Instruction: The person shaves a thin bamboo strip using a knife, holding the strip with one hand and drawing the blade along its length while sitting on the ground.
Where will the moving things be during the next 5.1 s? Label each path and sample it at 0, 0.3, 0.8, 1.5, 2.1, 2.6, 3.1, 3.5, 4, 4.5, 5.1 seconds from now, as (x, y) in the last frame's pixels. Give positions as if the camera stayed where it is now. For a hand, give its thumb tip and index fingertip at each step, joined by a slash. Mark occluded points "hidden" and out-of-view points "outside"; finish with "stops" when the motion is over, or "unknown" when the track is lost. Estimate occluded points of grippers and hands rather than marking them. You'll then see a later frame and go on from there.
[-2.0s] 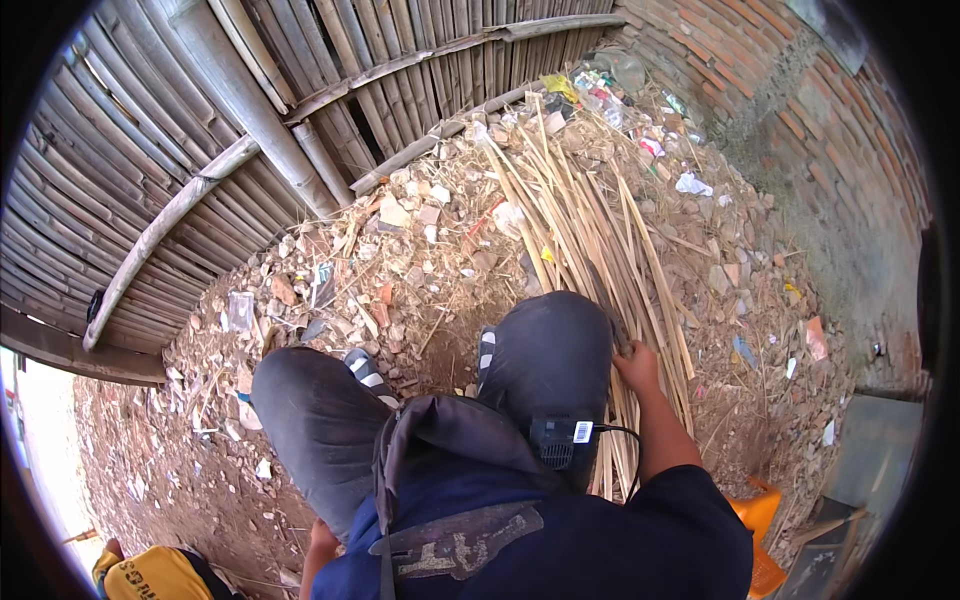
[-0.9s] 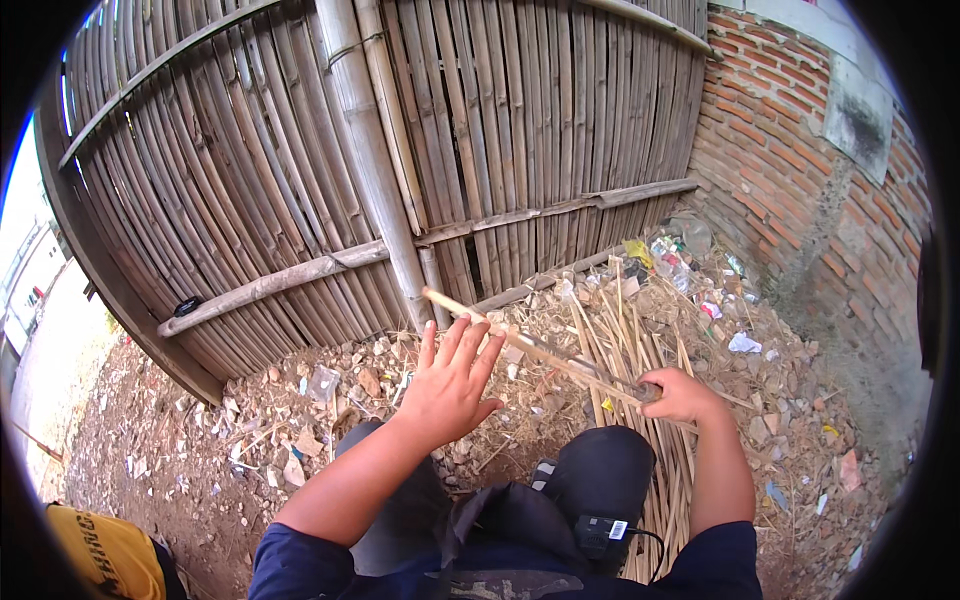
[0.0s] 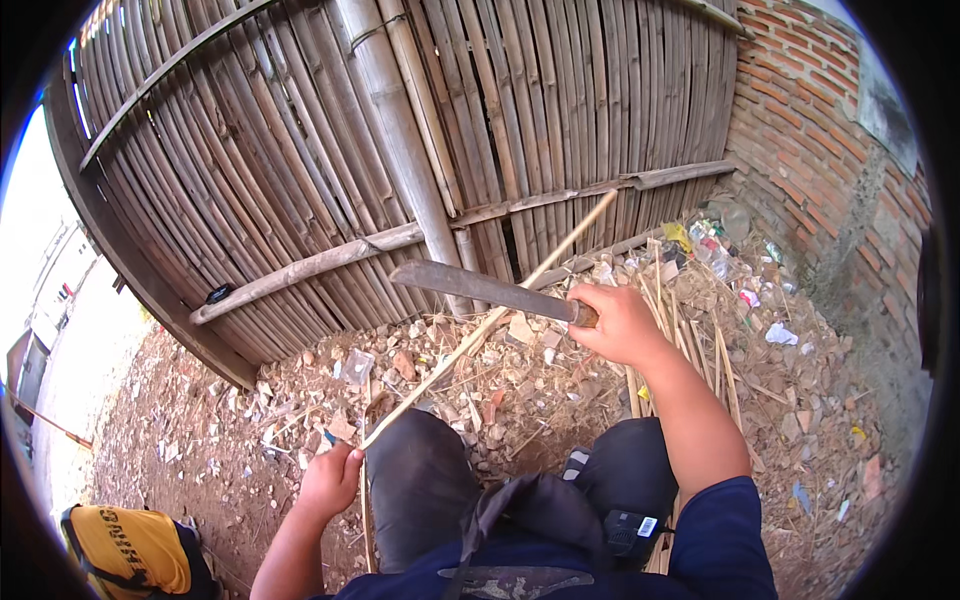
long knife with wooden handle: (492, 291) (448, 375) (474, 353) (460, 378) (477, 347) (464, 371) (473, 347) (485, 339) (484, 340) (446, 378) (436, 417)
thin bamboo strip: (489, 321) (461, 381) (481, 376) (481, 392) (491, 365) (472, 360) (467, 373) (473, 384) stops
left hand: (360, 453)/(352, 463) (371, 511)/(364, 527) (377, 504)/(368, 510) (371, 500)/(360, 505) (368, 501)/(364, 507) (361, 499)/(361, 518) (375, 508)/(365, 525) stops
right hand: (568, 332)/(569, 304) (520, 396)/(519, 374) (528, 388)/(533, 375) (532, 385)/(532, 375) (550, 357)/(549, 337) (533, 387)/(535, 367) (530, 380)/(532, 369) (532, 377)/(532, 371) (539, 374)/(539, 368) (523, 401)/(521, 387) (514, 408)/(516, 400)

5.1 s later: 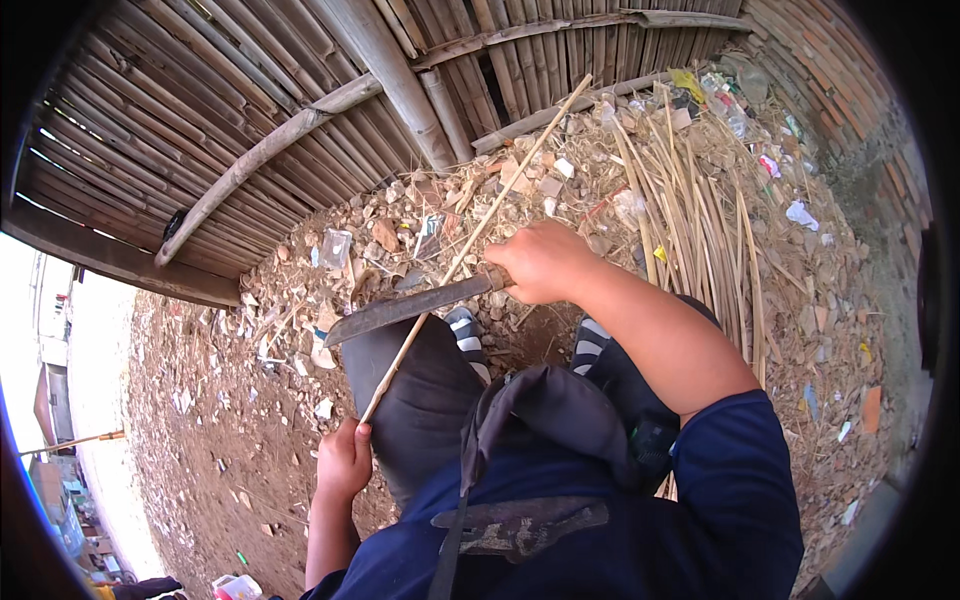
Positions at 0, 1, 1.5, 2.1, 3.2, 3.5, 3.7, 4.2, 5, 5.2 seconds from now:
long knife with wooden handle: (420, 303) (438, 220) (434, 231) (463, 186) (446, 246) (417, 280) (485, 163) (476, 185) (443, 260) (443, 250)
right hand: (516, 281)/(518, 271) (524, 256)/(521, 249) (525, 256)/(524, 246) (545, 223)/(542, 212) (529, 276)/(531, 264) (517, 272)/(519, 262) (549, 216)/(549, 208) (540, 231)/(552, 217) (533, 262)/(524, 238) (530, 260)/(523, 235)

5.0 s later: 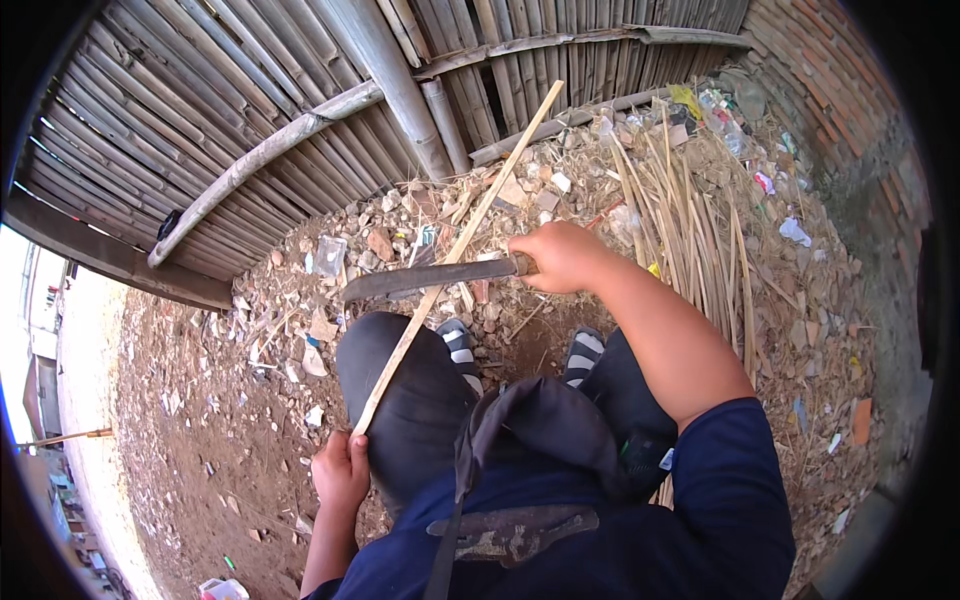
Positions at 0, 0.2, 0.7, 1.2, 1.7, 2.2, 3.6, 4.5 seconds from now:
long knife with wooden handle: (438, 274) (438, 264) (442, 253) (447, 239) (436, 257) (447, 169) (489, 187) (434, 258)
thin bamboo strip: (453, 258) (455, 264) (445, 267) (448, 275) (451, 278) (469, 278) (462, 272) (466, 293)
left hand: (362, 436)/(352, 451) (362, 437)/(351, 450) (358, 453)/(360, 466) (347, 455)/(351, 469) (341, 459)/(343, 475) (338, 463)/(335, 469) (357, 430)/(353, 448) (367, 434)/(353, 449)
right hand: (527, 278)/(519, 255) (524, 277)/(518, 251) (522, 277)/(523, 253) (526, 267)/(528, 238) (522, 280)/(523, 252) (502, 265)/(498, 254) (537, 244)/(541, 235) (521, 289)/(525, 271)

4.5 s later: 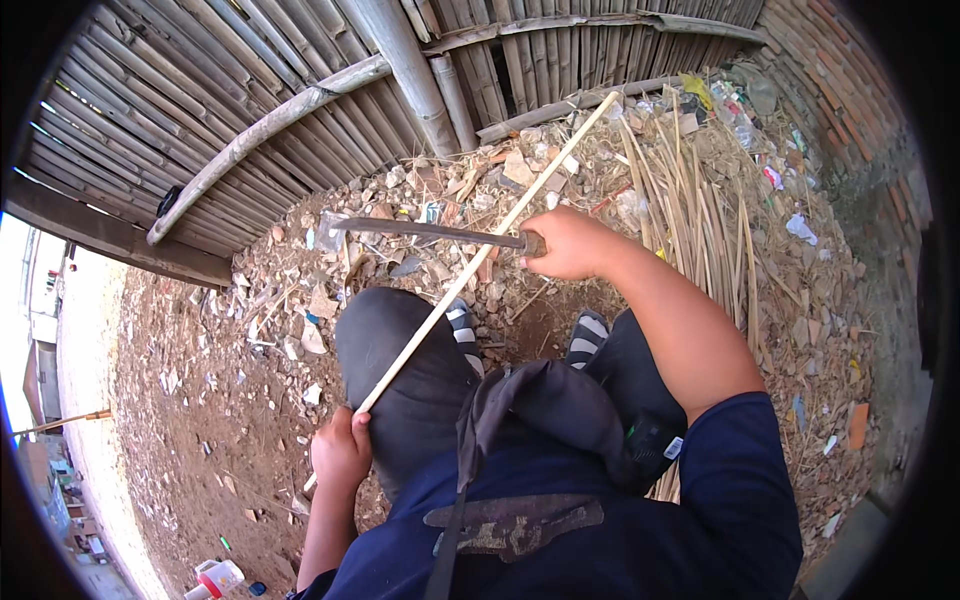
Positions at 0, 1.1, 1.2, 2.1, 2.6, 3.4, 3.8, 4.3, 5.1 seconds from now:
long knife with wooden handle: (438, 231) (456, 195) (436, 229) (446, 209) (471, 186) (461, 200) (467, 198) (466, 211) (449, 207)
right hand: (527, 265)/(531, 248) (542, 237)/(547, 230) (532, 251)/(536, 240) (533, 242)/(536, 234) (548, 229)/(552, 220) (546, 246)/(547, 235) (549, 237)/(552, 220) (550, 250)/(549, 237) (536, 245)/(541, 236)

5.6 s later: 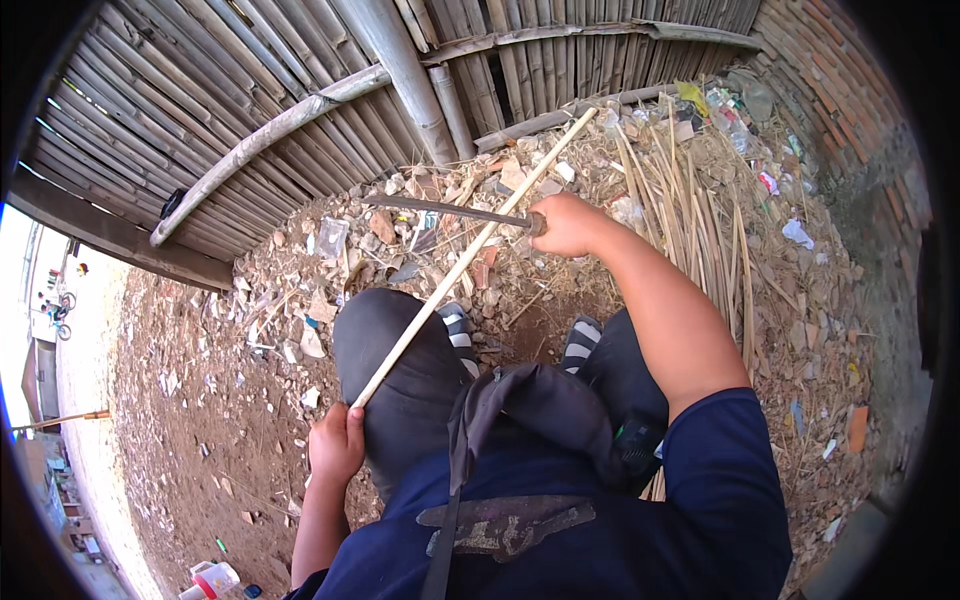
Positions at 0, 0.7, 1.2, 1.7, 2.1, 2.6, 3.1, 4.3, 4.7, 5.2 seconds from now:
long knife with wooden handle: (454, 210) (428, 245) (434, 245) (443, 231) (440, 224) (484, 162) (481, 176) (470, 193) (497, 175) (475, 185)
thin bamboo strip: (459, 267) (462, 264) (458, 261) (465, 262) (460, 254) (446, 247) (446, 259) (457, 270) (465, 273) (463, 266)
right hand: (539, 240)/(540, 234) (527, 254)/(529, 243) (532, 245)/(538, 235) (540, 248)/(537, 234) (538, 231)/(540, 224) (553, 215)/(552, 194) (546, 229)/(542, 216) (545, 238)/(547, 225) (554, 225)/(559, 213) (539, 239)/(545, 224)

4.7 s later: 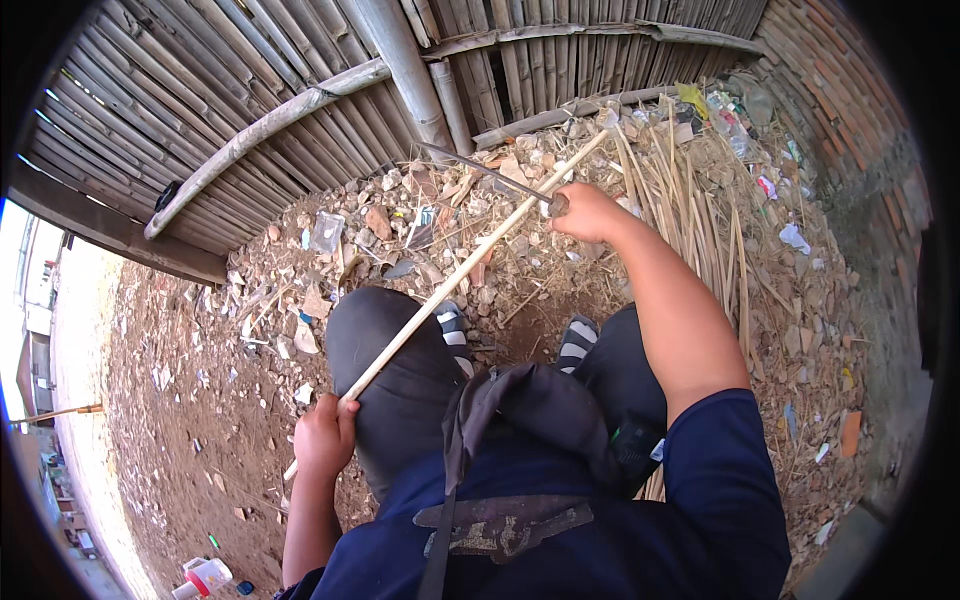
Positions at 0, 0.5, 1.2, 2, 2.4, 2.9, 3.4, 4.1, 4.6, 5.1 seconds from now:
long knife with wooden handle: (495, 174) (473, 184) (500, 160) (512, 151) (453, 210) (474, 183) (485, 180) (487, 182) (466, 201) (439, 226)
right hand: (551, 226)/(556, 214) (536, 239)/(542, 224) (552, 215)/(560, 205) (547, 220)/(557, 212) (523, 248)/(533, 234) (530, 239)/(537, 228) (531, 239)/(537, 227) (535, 234)/(545, 229) (536, 248)/(540, 235) (529, 251)/(535, 242)

